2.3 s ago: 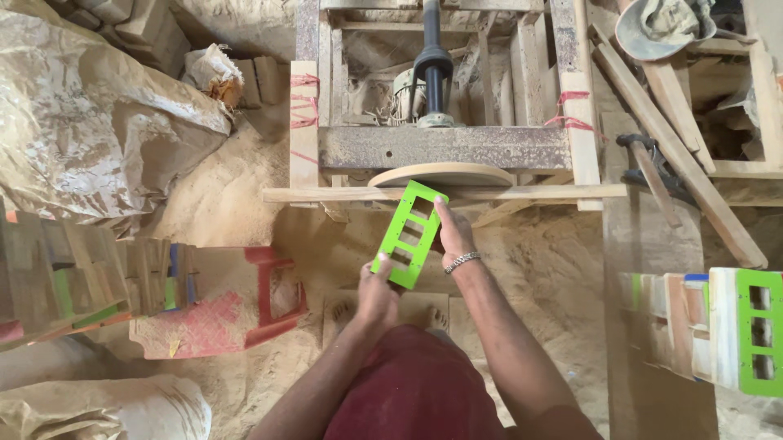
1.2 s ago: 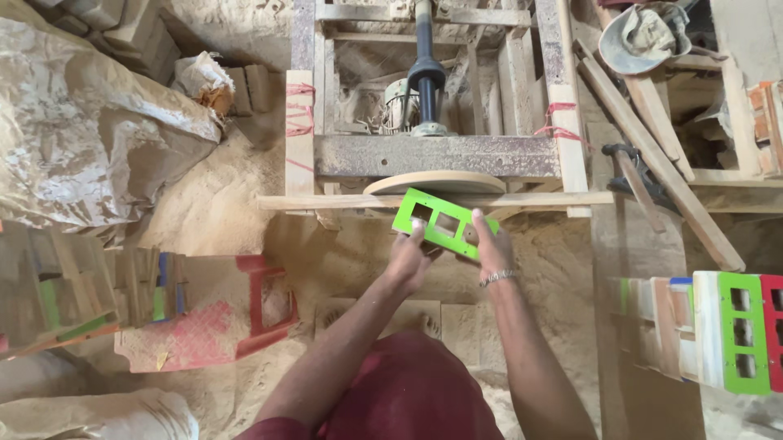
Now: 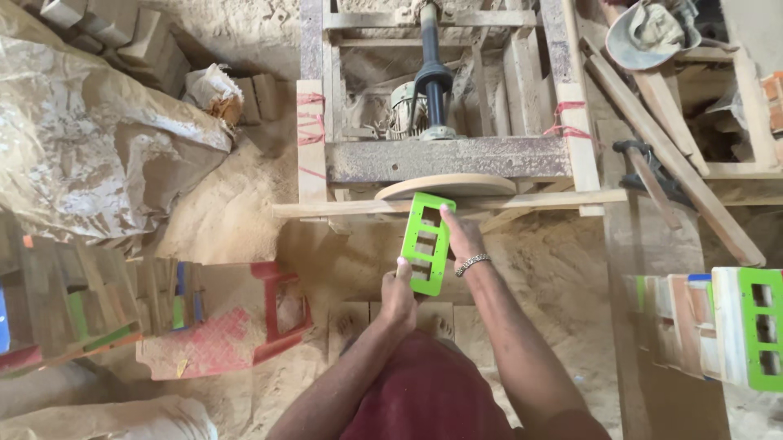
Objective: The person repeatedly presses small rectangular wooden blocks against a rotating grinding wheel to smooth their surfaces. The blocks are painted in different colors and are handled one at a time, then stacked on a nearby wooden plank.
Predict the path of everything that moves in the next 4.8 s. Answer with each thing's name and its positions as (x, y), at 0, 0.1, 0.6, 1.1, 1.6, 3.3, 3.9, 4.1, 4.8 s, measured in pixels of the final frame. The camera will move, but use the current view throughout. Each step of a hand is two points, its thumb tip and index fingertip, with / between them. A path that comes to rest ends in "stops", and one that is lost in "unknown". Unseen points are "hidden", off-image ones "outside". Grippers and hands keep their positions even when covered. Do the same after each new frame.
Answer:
green-faced wooden block with three holes: (425, 243) (424, 250) (424, 243) (434, 245) (421, 206) hidden hidden hidden (754, 312)
green-faced wooden block with three holes: hidden hidden hidden hidden hidden outside outside outside (421, 303)
left hand: (401, 259)/(422, 264) (397, 259)/(419, 267) (398, 266)/(394, 248) (416, 274)/(412, 265) (412, 208)/(418, 210) (261, 302)/(245, 286) (13, 263)/outside (94, 281)/(57, 282) (390, 300)/(393, 297)
right hand: (444, 209)/(437, 219) (442, 210)/(434, 223) (466, 240)/(447, 238) (493, 248)/(469, 234) (468, 206)/(458, 208) unknown

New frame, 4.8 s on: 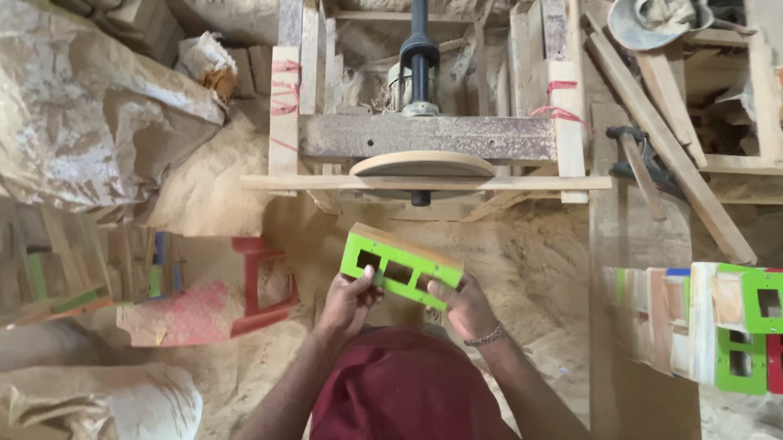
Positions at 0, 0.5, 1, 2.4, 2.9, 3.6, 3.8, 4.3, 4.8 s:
green-faced wooden block with three holes: (401, 266) (352, 186) (454, 184) (431, 211) (433, 257) (352, 194) (381, 194) (470, 195) (396, 247)
left hand: (372, 265)/(377, 264) (336, 198)/(341, 199) (439, 193)/(440, 195) (423, 198)/(428, 212) (417, 237)/(424, 225) (339, 200)/(336, 191) (369, 201)/(364, 192) (456, 206)/(458, 210) (391, 239)/(396, 234)
right hand: (434, 283)/(428, 268) (398, 185)/(387, 207) (502, 184)/(486, 210) (445, 200)/(430, 214) (451, 236)/(449, 233) (398, 189)/(390, 213) (428, 188)/(419, 213) (514, 193)/(499, 201) (417, 226)/(420, 230)

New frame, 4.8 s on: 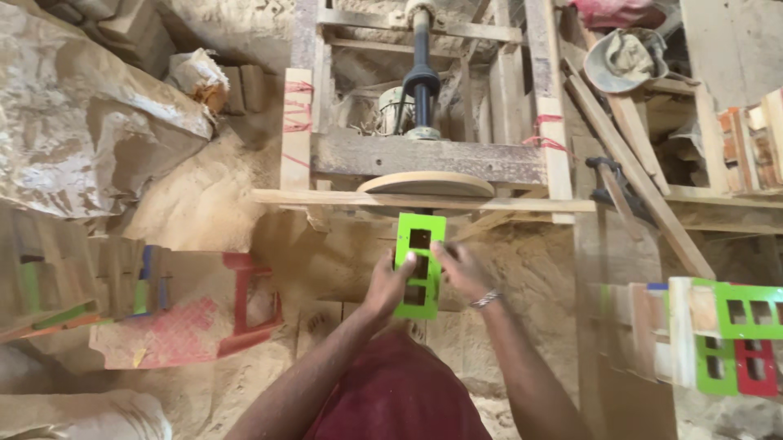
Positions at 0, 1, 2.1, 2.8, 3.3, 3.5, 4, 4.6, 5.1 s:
green-faced wooden block with three holes: (418, 265) (471, 231) (423, 234) (399, 243) (385, 239) (387, 238) (435, 223) (405, 272) (407, 241)
left hand: (414, 258)/(416, 252) (465, 218)/(466, 230) (404, 210)/(413, 216) (382, 250)/(394, 259) (358, 230)/(368, 239) (356, 241)/(361, 238) (404, 219)/(422, 218) (408, 236)/(410, 225) (382, 255)/(401, 262)
right hand: (437, 246)/(435, 249) (487, 213)/(471, 222) (463, 246)/(437, 253) (431, 211)/(423, 221) (423, 215)/(415, 218) (428, 242)/(419, 241) (463, 212)/(456, 221) (440, 257)/(433, 260) (428, 212)/(422, 228)

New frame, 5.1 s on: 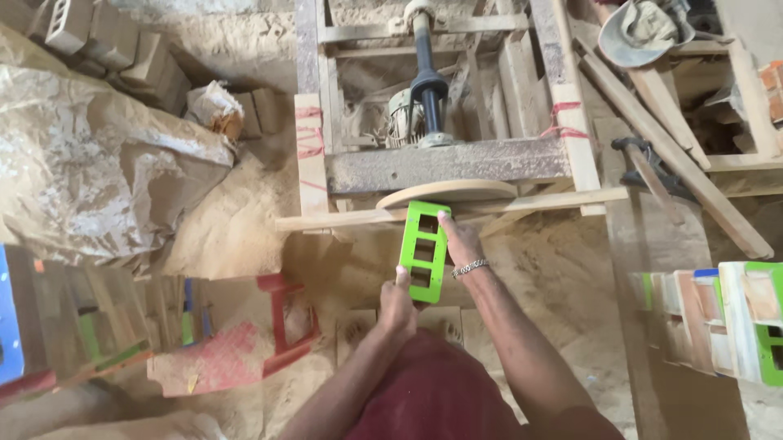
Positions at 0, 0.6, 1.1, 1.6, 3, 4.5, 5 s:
green-faced wooden block with three holes: (423, 251) (424, 267) (725, 410) (776, 329) hidden outside outside
blue-faced wooden block with three holes: hidden hidden hidden hidden (259, 319) (473, 222) (531, 273)
left hand: (399, 268)/(420, 273) (395, 275)/(394, 274) (681, 426)/(668, 389) (452, 343)/(443, 350) (248, 308)/(250, 321) (457, 232)/(456, 234) (498, 292)/(480, 281)
right hand: (442, 218)/(437, 236) (456, 256)/(457, 247) (678, 431)/outside (732, 356)/outside (441, 359)/(442, 315) (516, 214)/(501, 243) (562, 265)/(562, 262)

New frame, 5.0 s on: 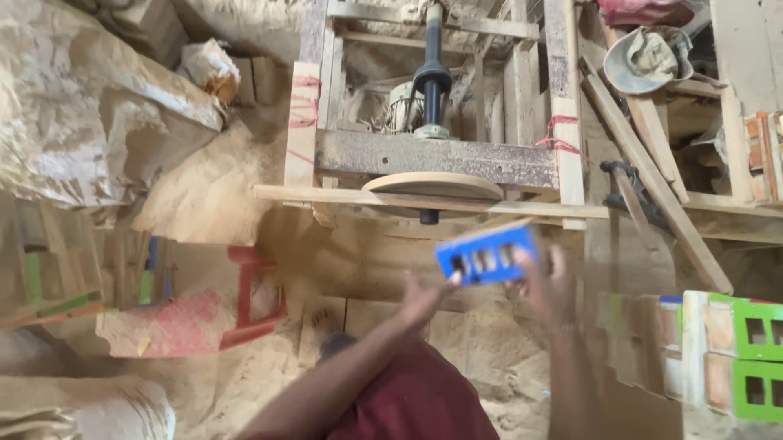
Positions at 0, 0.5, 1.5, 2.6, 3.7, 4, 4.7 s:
blue-faced wooden block with three holes: (488, 254) (400, 240) (454, 268) (469, 203) (412, 232) (463, 232) (433, 233)
left hand: (458, 274)/(443, 263) (386, 224)/(395, 230) (442, 253)/(445, 236) (463, 209)/(445, 208) (403, 219)/(407, 231) (453, 216)/(451, 228) (409, 229)/(412, 219)
right hand: (518, 251)/(519, 249) (414, 226)/(399, 236) (471, 244)/(459, 248) (515, 196)/(499, 220) (427, 217)/(411, 230) (477, 214)/(463, 227) (480, 230)/(464, 238)

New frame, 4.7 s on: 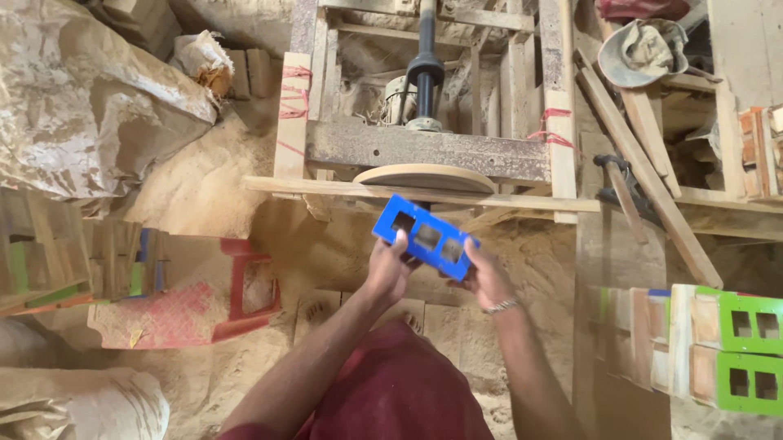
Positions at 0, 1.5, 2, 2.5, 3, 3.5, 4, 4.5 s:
blue-faced wooden block with three holes: (426, 237) (386, 245) (388, 273) (425, 230) (396, 256) (389, 246) (376, 225) (533, 336)
left hand: (401, 233)/(405, 223) (353, 252)/(374, 265) (356, 269)/(361, 260) (399, 221)/(414, 220) (392, 233)/(392, 227) (362, 261)/(372, 267) (351, 220)/(355, 228) (487, 369)/(501, 364)
right hand: (473, 235)/(457, 242) (414, 210)/(412, 227) (431, 268)/(424, 263) (456, 217)/(449, 226) (428, 264)/(411, 273) (417, 215)/(407, 228) (421, 223)/(403, 232) (567, 357)/(545, 319)

